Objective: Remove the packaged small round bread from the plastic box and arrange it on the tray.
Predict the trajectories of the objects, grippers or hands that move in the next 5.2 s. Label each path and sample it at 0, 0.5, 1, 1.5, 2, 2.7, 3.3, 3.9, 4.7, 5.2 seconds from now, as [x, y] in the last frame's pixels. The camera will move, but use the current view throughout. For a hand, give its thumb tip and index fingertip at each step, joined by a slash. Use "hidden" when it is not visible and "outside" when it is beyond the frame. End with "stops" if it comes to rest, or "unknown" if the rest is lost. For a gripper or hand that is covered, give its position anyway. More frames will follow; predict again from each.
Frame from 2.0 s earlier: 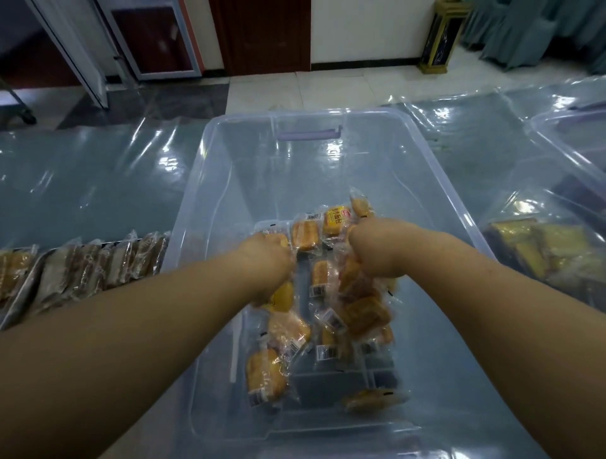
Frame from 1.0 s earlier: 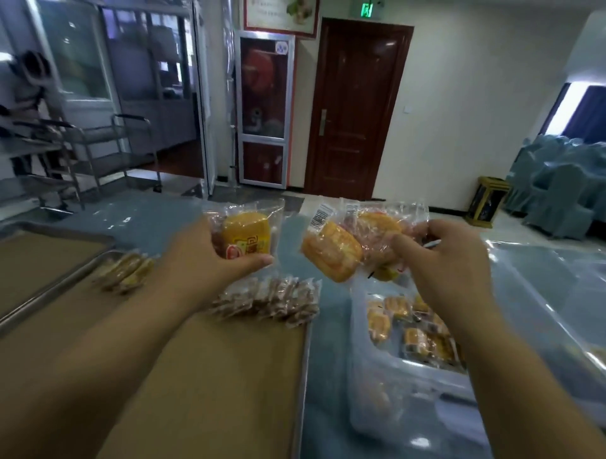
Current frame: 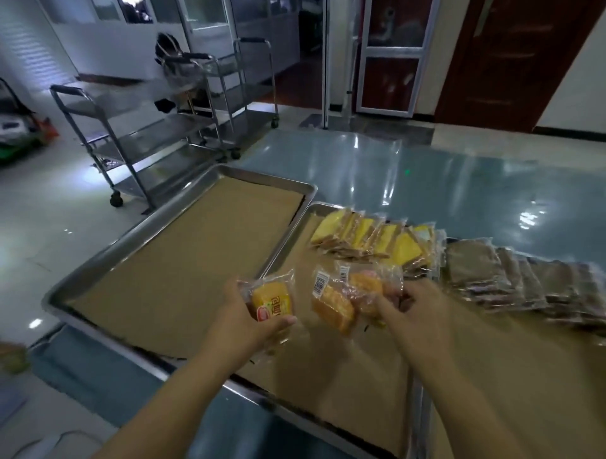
bunch of wrapped buns with yellow label: [270, 299] [225, 234] [236, 196] [253, 189] [255, 191] [260, 180] [259, 188] [259, 188] hidden hidden
bunch of wrapped small golden buns: [352, 293] [271, 227] [251, 191] [269, 192] [274, 199] [283, 192] [285, 197] [285, 197] hidden hidden
left hand: [294, 323]/[252, 279] [232, 245]/[213, 211] [238, 204]/[228, 184] [255, 183]/[253, 167] [255, 205]/[260, 185] [268, 194]/[272, 175] [234, 204]/[240, 197] [280, 276]/[292, 257] outside unknown
right hand: [373, 298]/[389, 308] [285, 227]/[286, 231] [254, 194]/[254, 196] [261, 196]/[276, 186] [266, 212]/[275, 192] [281, 201]/[286, 190] [272, 212]/[287, 208] [353, 311]/[377, 295] outside outside

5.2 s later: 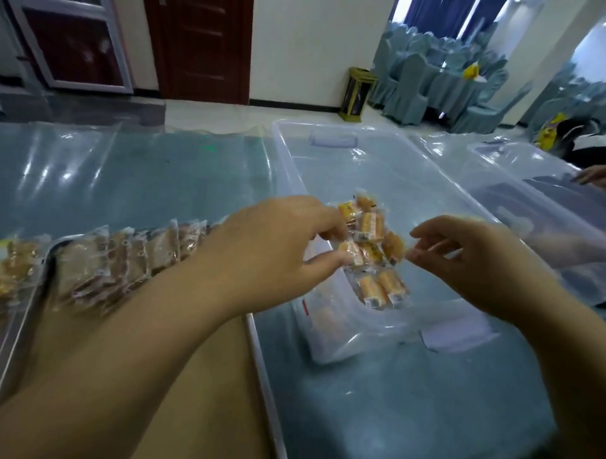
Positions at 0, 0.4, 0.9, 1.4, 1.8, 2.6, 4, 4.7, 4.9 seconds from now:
bunch of wrapped small golden buns: hidden [356, 305] [356, 305] [356, 305] [354, 294] [380, 241] hidden outside outside
bunch of wrapped small golden buns: [382, 287] [382, 287] [382, 287] [382, 287] [387, 296] [405, 234] outside outside outside
left hand: [361, 251]/[352, 235] [374, 274]/[374, 255] unknown
right hand: [404, 256]/[406, 241] [402, 258]/[389, 238] unknown

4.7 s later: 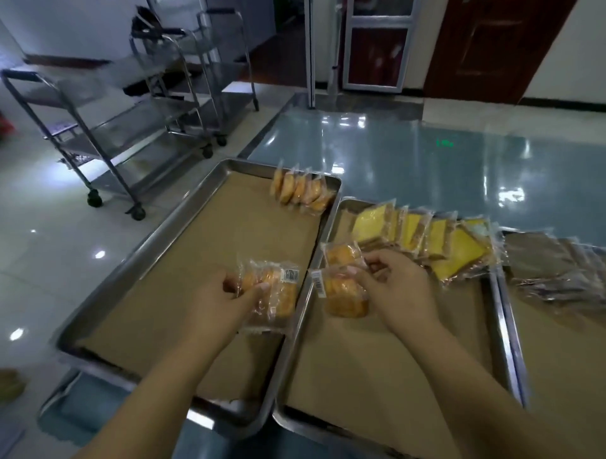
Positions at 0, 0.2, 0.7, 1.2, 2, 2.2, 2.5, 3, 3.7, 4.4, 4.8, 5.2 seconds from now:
bunch of wrapped small golden buns: [268, 291] [251, 280] [210, 207] [238, 180] [249, 179] [242, 180] [241, 180] [241, 180] [241, 180] hidden hidden hidden
bunch of wrapped small golden buns: [343, 282] [294, 254] [229, 197] [254, 182] [265, 182] [261, 180] [261, 183] [261, 183] [261, 183] hidden hidden hidden
left hand: [266, 285]/[242, 293] [245, 268]/[222, 277] [207, 196]/[194, 199] [238, 183]/[235, 174] [240, 183]/[239, 162] [235, 191]/[232, 166] [218, 198]/[219, 181] [241, 272]/[249, 245] outside outside outside outside
right hand: [349, 268]/[355, 265] [300, 244]/[306, 244] [227, 206]/[228, 207] [238, 197]/[245, 188] [251, 187]/[259, 180] [246, 189]/[261, 175] [242, 196]/[257, 190] [274, 277]/[292, 261] outside outside unknown

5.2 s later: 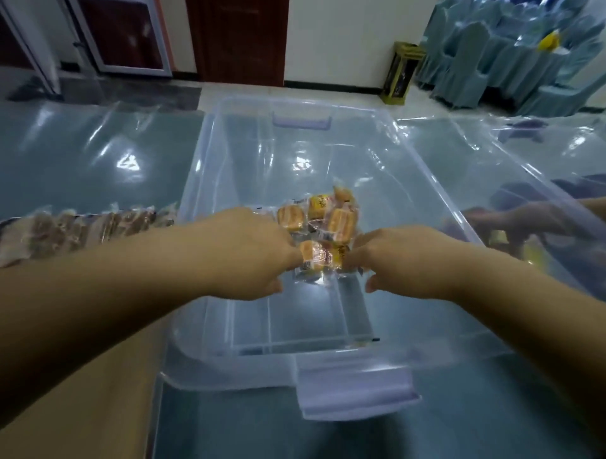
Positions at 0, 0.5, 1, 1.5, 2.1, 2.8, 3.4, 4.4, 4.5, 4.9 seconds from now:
bunch of wrapped small golden buns: [282, 218] [282, 218] [282, 218] [282, 218] [282, 218] [287, 215] [285, 198] hidden hidden outside
bunch of wrapped buns with yellow label: hidden [350, 354] [345, 325] [357, 256] [353, 253] [358, 251] [360, 216] outside outside outside
left hand: [288, 281]/[296, 261] [273, 281]/[271, 278] [274, 287]/[272, 278] [280, 231]/[285, 228] [254, 250]/[260, 234] [267, 243]/[279, 225] [281, 194]/[283, 171] unknown
right hand: [364, 279]/[337, 267] [344, 343]/[322, 337] [342, 327]/[329, 318] [350, 253]/[348, 246] [352, 251]/[350, 239] [350, 241]/[349, 237] [378, 210]/[359, 193] outside outside outside

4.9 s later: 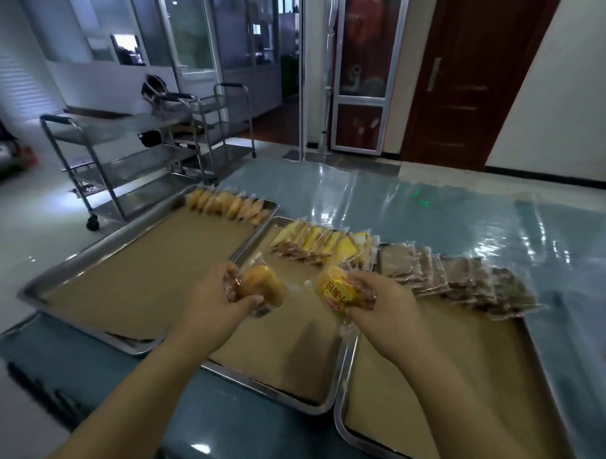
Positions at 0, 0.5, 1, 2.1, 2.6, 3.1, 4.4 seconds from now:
bunch of wrapped small golden buns: [256, 285] [208, 236] [205, 212] [225, 217] [225, 220] [225, 220] hidden
bunch of wrapped buns with yellow label: [343, 290] [271, 245] [223, 223] [240, 224] [241, 225] [241, 225] hidden
left hand: [261, 301]/[243, 282] [215, 251]/[200, 233] [206, 223]/[199, 213] [219, 235]/[224, 220] [210, 234]/[218, 217] [209, 229]/[216, 217] outside
right hand: [351, 311]/[345, 270] [270, 256]/[274, 231] [219, 224]/[222, 222] [230, 233]/[242, 220] [229, 221]/[242, 211] [243, 230]/[256, 226] outside

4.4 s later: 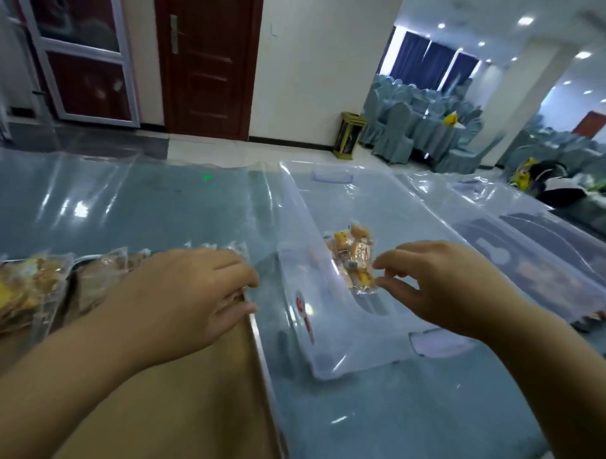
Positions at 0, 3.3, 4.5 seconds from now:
bunch of wrapped small golden buns: hidden [328, 247] [98, 367]
bunch of wrapped small golden buns: [360, 265] [384, 296] [319, 255]
left hand: [257, 309]/[252, 293] [334, 253]/[324, 230] [169, 398]/[62, 332]
right hand: [374, 278]/[370, 269] [376, 285]/[364, 263] [306, 298]/[352, 230]

